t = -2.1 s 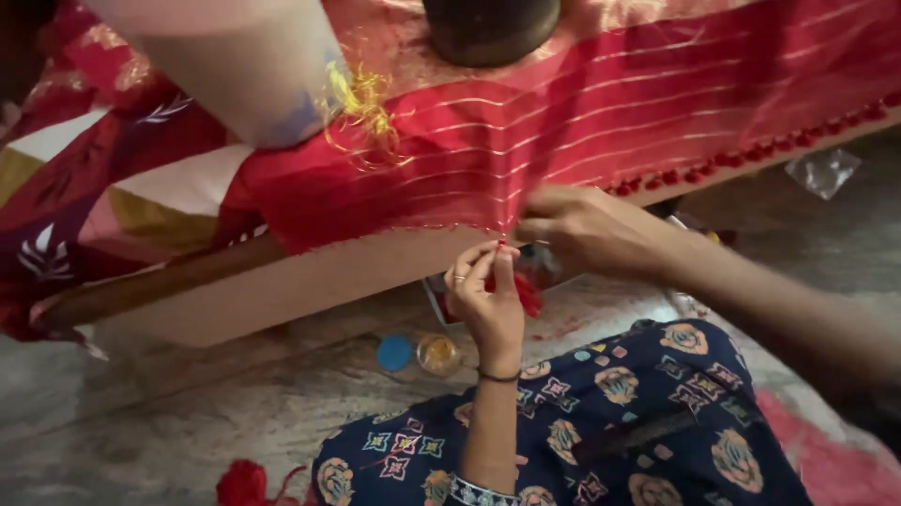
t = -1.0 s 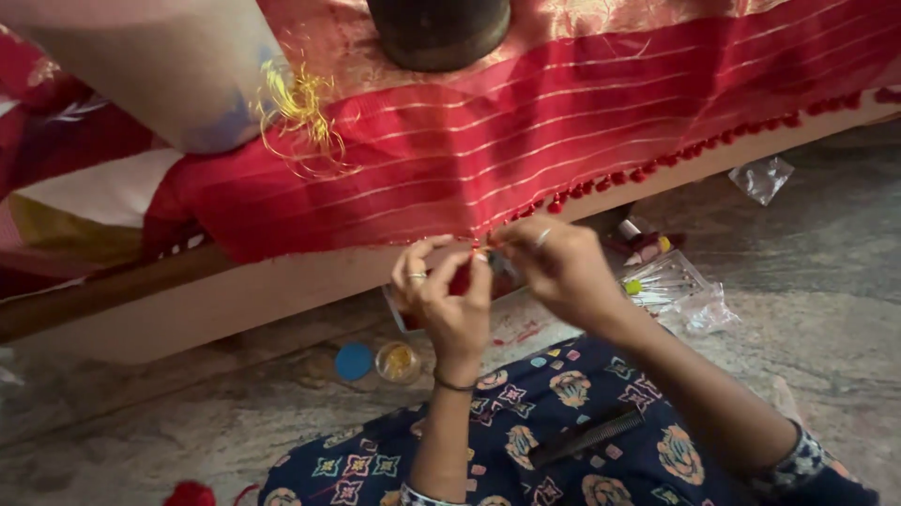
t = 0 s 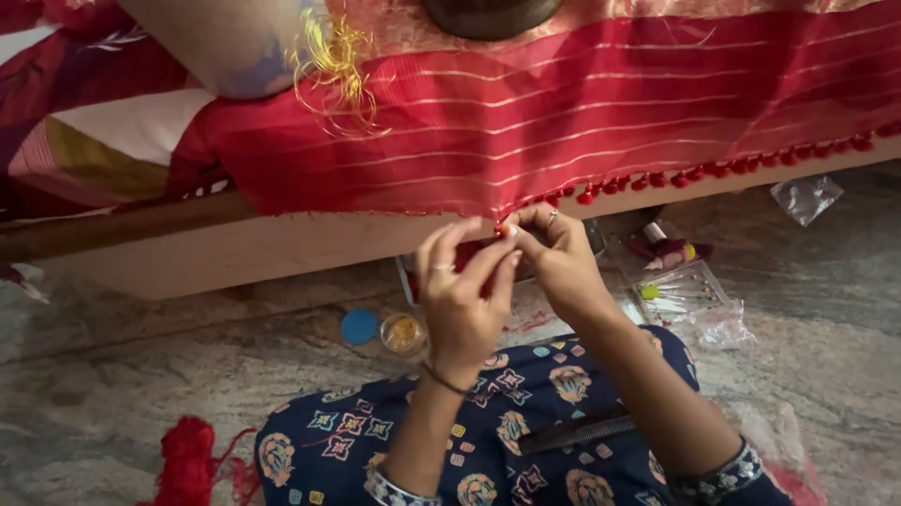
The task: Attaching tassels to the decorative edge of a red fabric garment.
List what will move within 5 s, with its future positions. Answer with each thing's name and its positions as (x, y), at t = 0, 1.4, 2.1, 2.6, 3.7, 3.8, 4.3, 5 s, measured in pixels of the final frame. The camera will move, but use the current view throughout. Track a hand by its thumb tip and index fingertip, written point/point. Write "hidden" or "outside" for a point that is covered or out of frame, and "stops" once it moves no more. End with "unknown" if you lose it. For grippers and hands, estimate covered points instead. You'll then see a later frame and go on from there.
red thread bundle: (496, 253) (510, 270) (513, 271) (507, 255) (529, 262) (534, 263) (511, 234) (510, 275)
red fabric with gold stripes: (563, 112) (560, 108) (559, 101) (562, 99) (585, 106) (588, 106) (592, 99) (591, 119)
left hand: (505, 248)/(496, 231) (484, 228)/(484, 231) (492, 225)/(494, 220) (491, 224)/(484, 221) (512, 202)/(525, 228) (515, 203)/(521, 231) (512, 230)/(504, 200) (486, 232)/(485, 234)
right hand: (510, 226)/(507, 229) (523, 236)/(520, 237) (510, 222)/(507, 202) (508, 226)/(507, 212) (548, 204)/(546, 205) (548, 206)/(545, 210) (592, 400)/(578, 400) outside/(699, 504)

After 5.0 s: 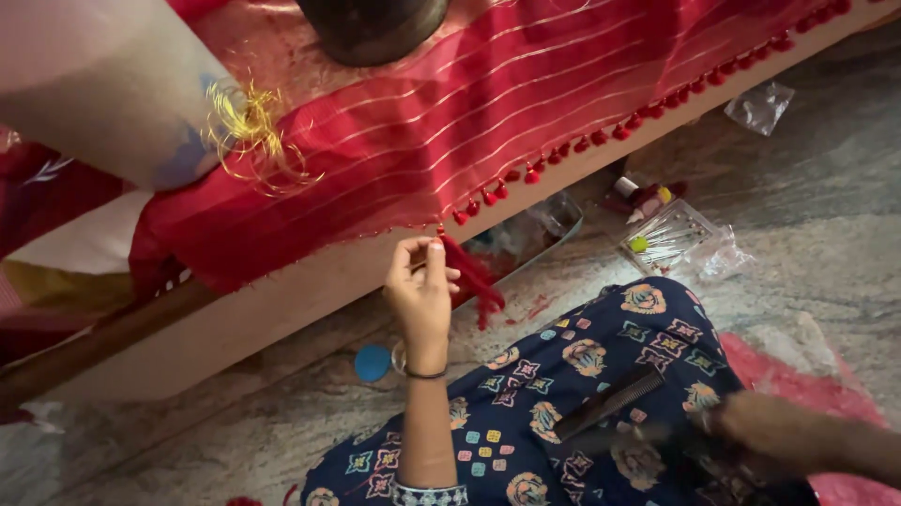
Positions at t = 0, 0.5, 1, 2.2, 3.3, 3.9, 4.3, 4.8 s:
red thread bundle: (472, 277) (451, 286) (468, 251) (459, 278) (457, 298) (467, 333) (477, 335) (599, 340)
black-handled scissors: (655, 439) (565, 320) (561, 308) (563, 234) (672, 419) hidden hidden hidden
red fabric with gold stripes: (500, 105) (486, 121) (482, 95) (485, 94) (460, 99) stops
left hand: (436, 243)/(437, 245) (415, 250)/(429, 257) (428, 237)/(432, 239) (448, 256)/(463, 249) (426, 258)/(442, 250) (420, 277)/(435, 272) (440, 284)/(448, 277) (406, 242)/(406, 237)
right hand: (736, 454)/(729, 442) (607, 357)/(627, 370) (597, 349)/(621, 364) (597, 283)/(634, 247) (678, 420)/(690, 407) (539, 345)/(541, 348) (497, 383)/(482, 371) (673, 365)/(661, 329)

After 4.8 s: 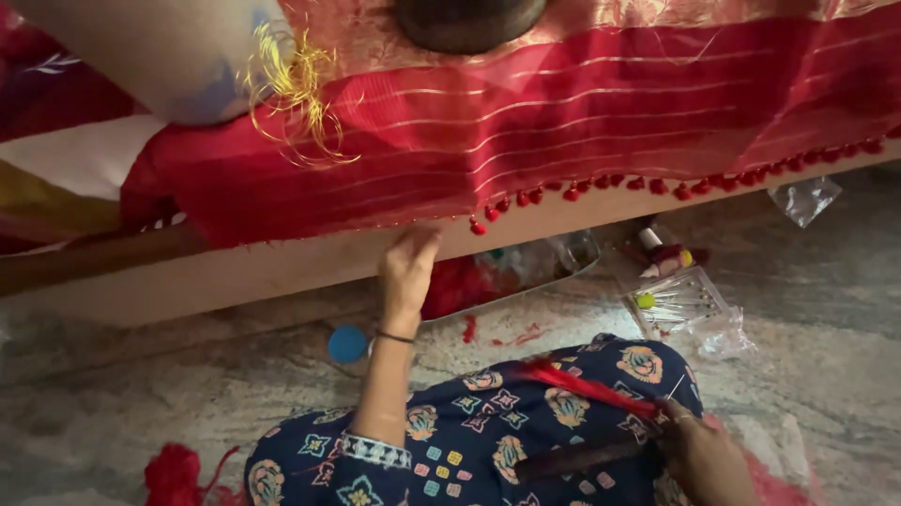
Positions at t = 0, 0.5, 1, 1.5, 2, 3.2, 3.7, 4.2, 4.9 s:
red thread bundle: (591, 389) (587, 384) (586, 388) (588, 357) (542, 341) (469, 280) (469, 294) (458, 285) (457, 285)
red fabric with gold stripes: (542, 110) (544, 107) (532, 110) (550, 100) (529, 106) (519, 123) stops
metal needle: (677, 385) (668, 382) (661, 380) (638, 344) (545, 297) (459, 252) (449, 246) stops
left hand: (434, 238)/(435, 232) (465, 227)/(467, 223) (460, 223)/(457, 220) (458, 228)/(455, 220) (439, 228)/(446, 223) (450, 262)/(449, 266) (439, 265)/(437, 262) stops
right hand: (661, 437)/(658, 398) (676, 396)/(673, 382) (663, 395)/(671, 398) (654, 348)/(652, 346) (553, 317)/(547, 298) (484, 247)/(468, 240) (469, 244)/(459, 239) (465, 247)/(455, 243) (460, 250)/(453, 244)

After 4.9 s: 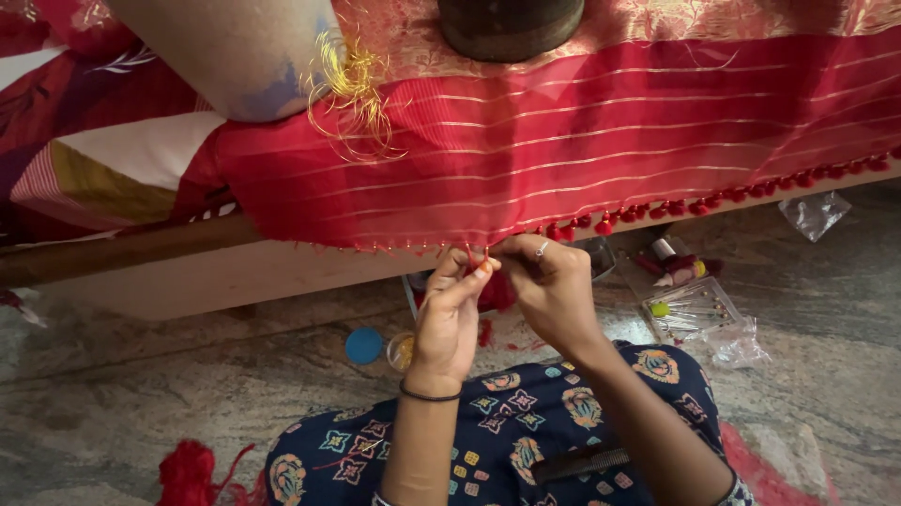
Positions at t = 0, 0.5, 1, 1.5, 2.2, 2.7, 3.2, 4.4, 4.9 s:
red thread bundle: (498, 290) (497, 294) (497, 293) (494, 296) (496, 297) (490, 299) (495, 289) (544, 325) (536, 314)
metal needle: (489, 253) (489, 253) (488, 255) (490, 254) (490, 254) (496, 263) (503, 273) (549, 273) (543, 272)
left hand: (479, 272)/(476, 267) (479, 272)/(477, 267) (479, 272)/(477, 263) (479, 272)/(480, 263) (479, 272)/(479, 265) (483, 268)/(481, 266) (487, 249)/(483, 230) (487, 265)/(493, 265) (486, 265)/(489, 266)
right hand: (502, 256)/(495, 250) (500, 256)/(494, 251) (500, 259)/(494, 251) (499, 259)/(494, 252) (498, 259)/(493, 251) (496, 263)/(490, 259) (513, 283)/(510, 272) (517, 263)/(514, 263) (515, 263)/(512, 264)

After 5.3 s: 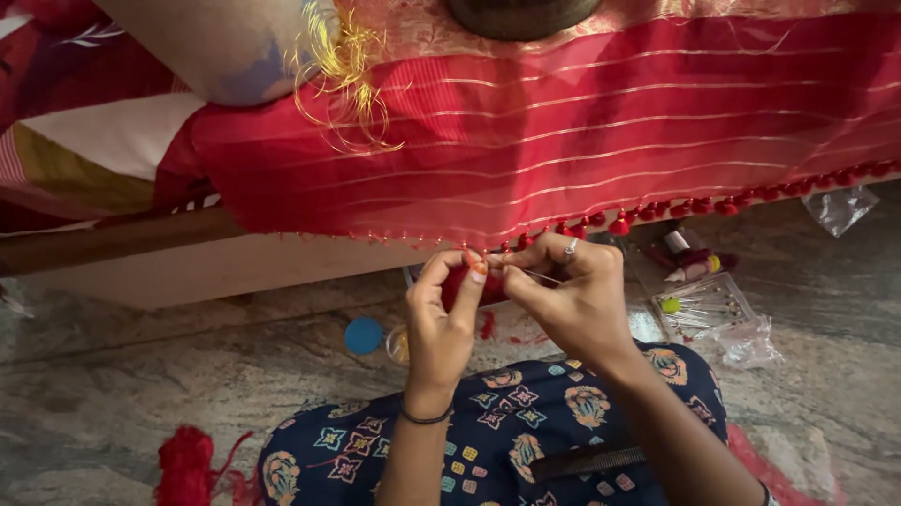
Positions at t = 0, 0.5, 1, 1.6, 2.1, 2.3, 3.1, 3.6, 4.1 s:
red thread bundle: (496, 288) (494, 287) (474, 291) (483, 359) (506, 343) (482, 356) (487, 384) (494, 312) (495, 204)
red fabric with gold stripes: (570, 124) (568, 122) (565, 127) (600, 125) (593, 135) (594, 134) (592, 134) (590, 112) (572, 129)
left hand: (479, 266)/(483, 266) (479, 266)/(474, 262) (495, 282)/(482, 251) (497, 272)/(513, 257) (477, 249)/(491, 257) (478, 267)/(499, 248) (495, 247)/(493, 216) (472, 211)/(492, 193) (492, 233)/(514, 241)
right hand: (510, 265)/(509, 265) (502, 266)/(499, 252) (506, 258)/(507, 251) (506, 249)/(493, 234) (485, 233)/(471, 217) (490, 241)/(481, 229) (504, 222)/(485, 210) (474, 182)/(467, 167) (509, 61)/(502, 51)

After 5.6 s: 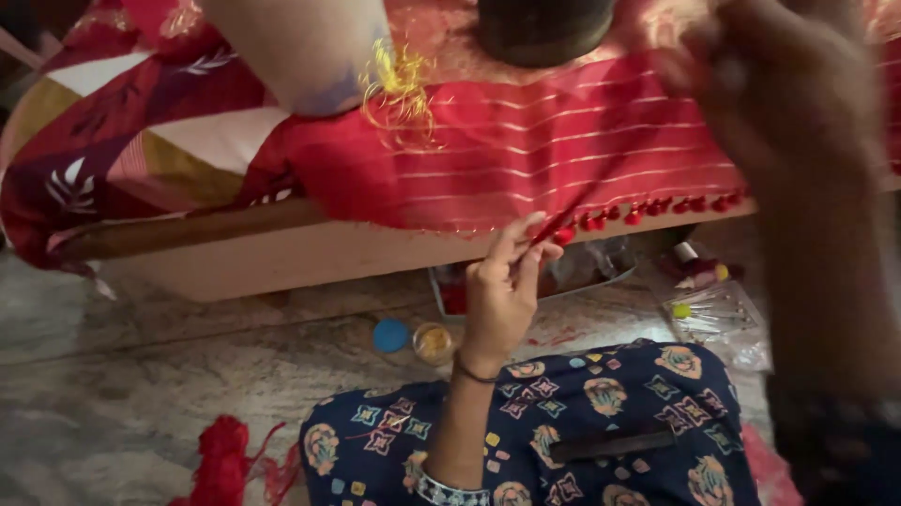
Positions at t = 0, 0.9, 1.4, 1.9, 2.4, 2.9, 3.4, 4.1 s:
red thread bundle: (577, 200) (519, 291) (537, 263) (525, 300) (564, 274) (521, 293) (537, 283) (529, 285)
red fabric with gold stripes: (591, 141) (609, 136) (617, 139) (613, 142) (618, 133) (605, 139) (627, 131) (626, 148)
left hand: (537, 245)/(538, 216) (520, 262)/(510, 268) (507, 245)/(512, 246) (526, 250)/(549, 249) (521, 250)/(533, 249) (509, 257)/(529, 256) (525, 273)/(522, 253) (524, 249)/(538, 247)
right hand: (715, 5)/(722, 8) (522, 248)/(511, 258) (539, 268)/(521, 273) (544, 266)/(524, 271) (604, 302)/(580, 309) (528, 343)/(523, 351) (541, 250)/(526, 256) (599, 431)/(605, 426)

